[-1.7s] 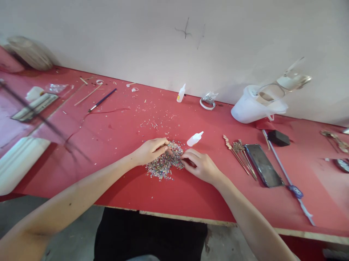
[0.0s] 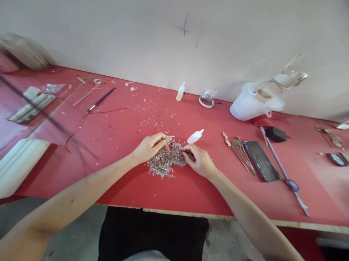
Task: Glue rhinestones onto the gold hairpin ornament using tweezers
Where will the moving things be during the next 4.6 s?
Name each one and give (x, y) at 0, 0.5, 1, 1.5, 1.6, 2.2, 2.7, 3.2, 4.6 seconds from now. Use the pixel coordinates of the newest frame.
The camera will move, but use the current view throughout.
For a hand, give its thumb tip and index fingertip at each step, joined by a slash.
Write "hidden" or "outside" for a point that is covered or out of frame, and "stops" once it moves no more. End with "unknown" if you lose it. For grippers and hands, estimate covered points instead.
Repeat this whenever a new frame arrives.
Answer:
gold hairpin ornament: (166, 139) (160, 130) (161, 131) (167, 137) (169, 142) (156, 126) (158, 128) (160, 129) (162, 131)
metal tweezers: (187, 152) (183, 143) (174, 162) (185, 144) (184, 143) (181, 148) (169, 177) (167, 180) (178, 160)
left hand: (166, 142)/(168, 145) (160, 133)/(160, 136) (161, 133)/(160, 137) (166, 139)/(166, 142) (168, 144)/(168, 146) (155, 129)/(156, 131) (158, 131)/(158, 133) (160, 132)/(159, 134) (162, 134)/(161, 136)
right hand: (185, 154)/(183, 153) (180, 145)/(179, 144) (172, 165)/(171, 163) (185, 146)/(185, 144) (186, 145)/(186, 144) (180, 152)/(180, 149) (171, 178)/(169, 177) (171, 181)/(168, 180) (180, 160)/(178, 158)

